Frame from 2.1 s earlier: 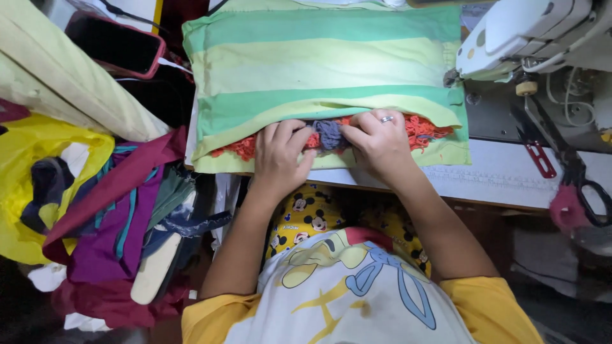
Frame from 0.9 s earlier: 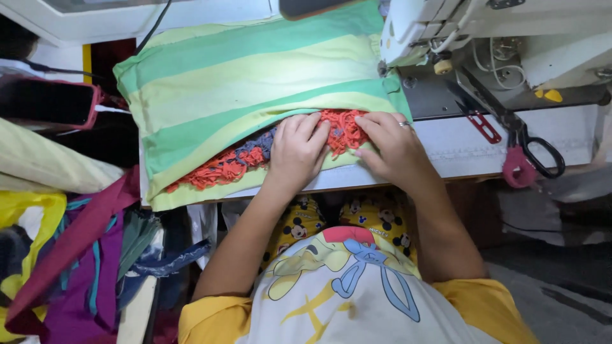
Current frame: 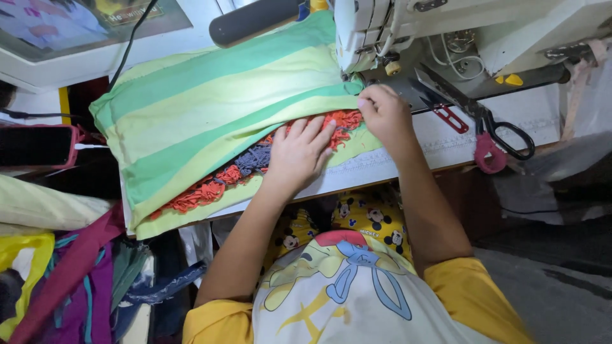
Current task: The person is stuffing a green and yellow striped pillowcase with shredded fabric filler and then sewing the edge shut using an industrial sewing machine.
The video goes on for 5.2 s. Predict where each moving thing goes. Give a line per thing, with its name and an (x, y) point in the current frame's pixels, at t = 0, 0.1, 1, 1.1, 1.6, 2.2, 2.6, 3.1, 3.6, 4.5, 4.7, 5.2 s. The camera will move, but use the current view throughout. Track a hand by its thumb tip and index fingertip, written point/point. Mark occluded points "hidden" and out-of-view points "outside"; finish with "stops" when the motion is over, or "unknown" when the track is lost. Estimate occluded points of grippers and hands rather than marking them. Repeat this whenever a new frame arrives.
green and yellow striped pillowcase: (234, 119) (233, 120) (238, 124) (239, 124) (237, 125) (238, 126) (238, 123) (239, 123) (238, 123) (242, 121) (244, 122) (246, 124)
red and purple shredded fabric filler: (256, 159) (256, 159) (265, 163) (264, 160) (310, 144) (308, 144) (265, 161) (262, 161) (254, 164) (299, 151) (308, 150) (327, 146)
left hand: (330, 148)/(333, 123) (322, 139)/(329, 124) (355, 127)/(358, 110) (353, 142)/(356, 112) (317, 90)/(320, 86) (319, 81)/(313, 80) (328, 121)/(324, 115) (336, 130)/(329, 119) (329, 117)/(327, 96) (346, 96)/(342, 96) (375, 108)/(369, 108) (364, 87)/(362, 88)
right hand: (360, 104)/(357, 99) (361, 106)/(359, 97) (377, 96)/(373, 88) (374, 102)/(377, 97) (344, 120)/(349, 103) (340, 129)/(345, 119) (345, 120)/(347, 109) (360, 109)/(355, 106) (347, 119)/(344, 113) (339, 144)/(354, 109) (340, 141)/(343, 120) (360, 113)/(359, 105)

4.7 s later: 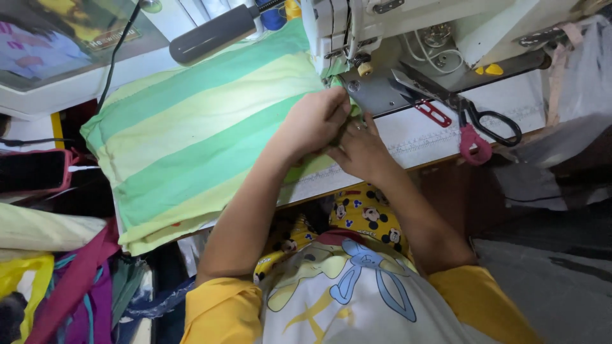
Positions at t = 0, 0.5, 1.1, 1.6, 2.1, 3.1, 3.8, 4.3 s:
green and yellow striped pillowcase: (223, 134) (226, 135) (228, 136) (228, 136) (227, 139) (212, 130) (205, 134) (204, 135)
red and purple shredded fabric filler: (286, 156) (306, 151) (311, 151) (313, 151) (315, 154) hidden hidden hidden
left hand: (348, 110)/(343, 111) (335, 91)/(335, 92) (337, 91)/(340, 93) (336, 90)/(339, 92) (342, 101)/(343, 104) (112, 220)/(106, 219) (127, 230)/(126, 238) (120, 248)/(111, 252)
right hand: (321, 145)/(323, 124) (341, 115)/(340, 107) (347, 115)/(347, 107) (332, 100)/(335, 89) (345, 120)/(345, 76) (339, 124)/(328, 109) (308, 134)/(310, 96) (299, 150)/(303, 110)

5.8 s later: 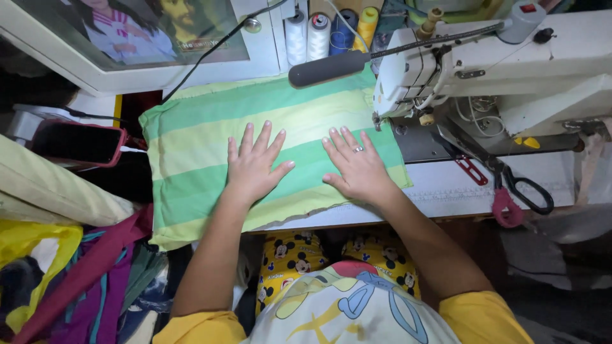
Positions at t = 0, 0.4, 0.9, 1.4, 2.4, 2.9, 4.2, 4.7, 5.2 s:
left hand: (294, 162)/(283, 135) (246, 155)/(225, 131) (172, 107)/(156, 114) (150, 115)/(142, 119) (228, 124)/(217, 106) (278, 157)/(262, 131) (159, 200)/(155, 206) (174, 237)/(156, 246) (156, 242)/(155, 244)
right hand: (322, 177)/(324, 141) (302, 138)/(307, 109) (292, 119)/(295, 96) (300, 109)/(314, 87) (304, 98)/(317, 84) (307, 100)/(316, 81) (320, 119)/(317, 103) (326, 150)/(328, 149) (328, 151)/(327, 148)

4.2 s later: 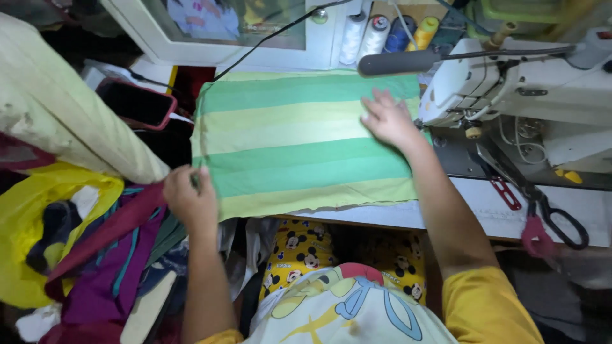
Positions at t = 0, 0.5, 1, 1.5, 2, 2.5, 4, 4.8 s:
green and yellow striped pillowcase: (311, 141) (311, 140) (304, 138) (309, 143) (313, 142) (329, 137) (328, 124) (328, 129)
left hand: (200, 167)/(196, 172) (206, 205)/(187, 211) (187, 207)/(186, 209) (177, 208)/(172, 207) (266, 175)/(241, 157) (254, 159)/(232, 145) (232, 59)/(230, 50) (304, 122)/(283, 100)
right hand: (362, 117)/(362, 101) (362, 148)/(364, 147) (365, 149)/(365, 147) (407, 153)/(403, 159) (418, 188)/(415, 176) (434, 194)/(427, 189) (433, 110)/(440, 123) (413, 198)/(415, 173)

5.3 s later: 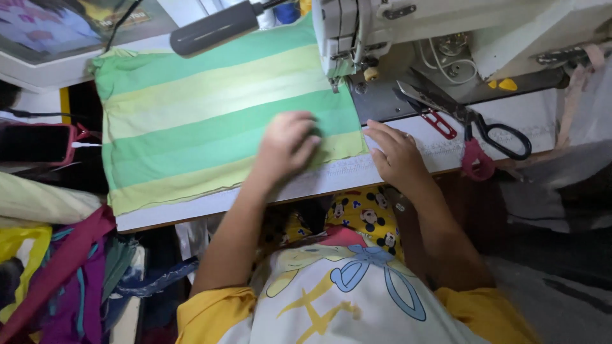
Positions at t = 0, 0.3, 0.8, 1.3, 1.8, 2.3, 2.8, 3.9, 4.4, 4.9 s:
left hand: (318, 141)/(317, 127) (353, 152)/(350, 150) (355, 146)/(352, 149) (344, 121)/(343, 125) (282, 101)/(283, 106) (287, 105)/(287, 107) (314, 101)/(312, 105) (363, 152)/(359, 156) (331, 136)/(339, 125) (331, 130)/(338, 116)
right hand: (373, 149)/(364, 130) (372, 151)/(364, 136) (369, 151)/(365, 136) (369, 150)/(365, 135) (351, 143)/(352, 131) (347, 135)/(340, 127) (351, 112)/(346, 107) (364, 139)/(352, 130) (360, 149)/(347, 139) (360, 140)/(346, 130)

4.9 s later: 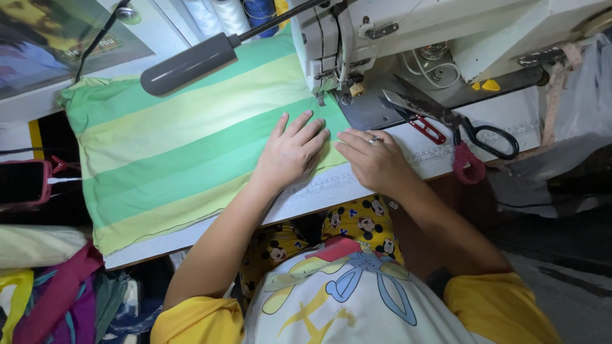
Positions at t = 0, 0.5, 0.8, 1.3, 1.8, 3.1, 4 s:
green and yellow striped pillowcase: (206, 140) (200, 130) (199, 123) (198, 122) (195, 122) (197, 127) (196, 146)
left hand: (321, 148)/(327, 133) (316, 127)/(318, 115) (312, 119)/(315, 110) (312, 119)/(313, 115) (310, 116)/(313, 113) (257, 132)/(258, 117) (134, 260)/(132, 245)
right hand: (352, 156)/(337, 146) (348, 133)/(331, 126) (344, 125)/(328, 118) (342, 123)/(327, 113) (341, 122)/(327, 114) (341, 118)/(324, 107) (334, 117)/(324, 105)

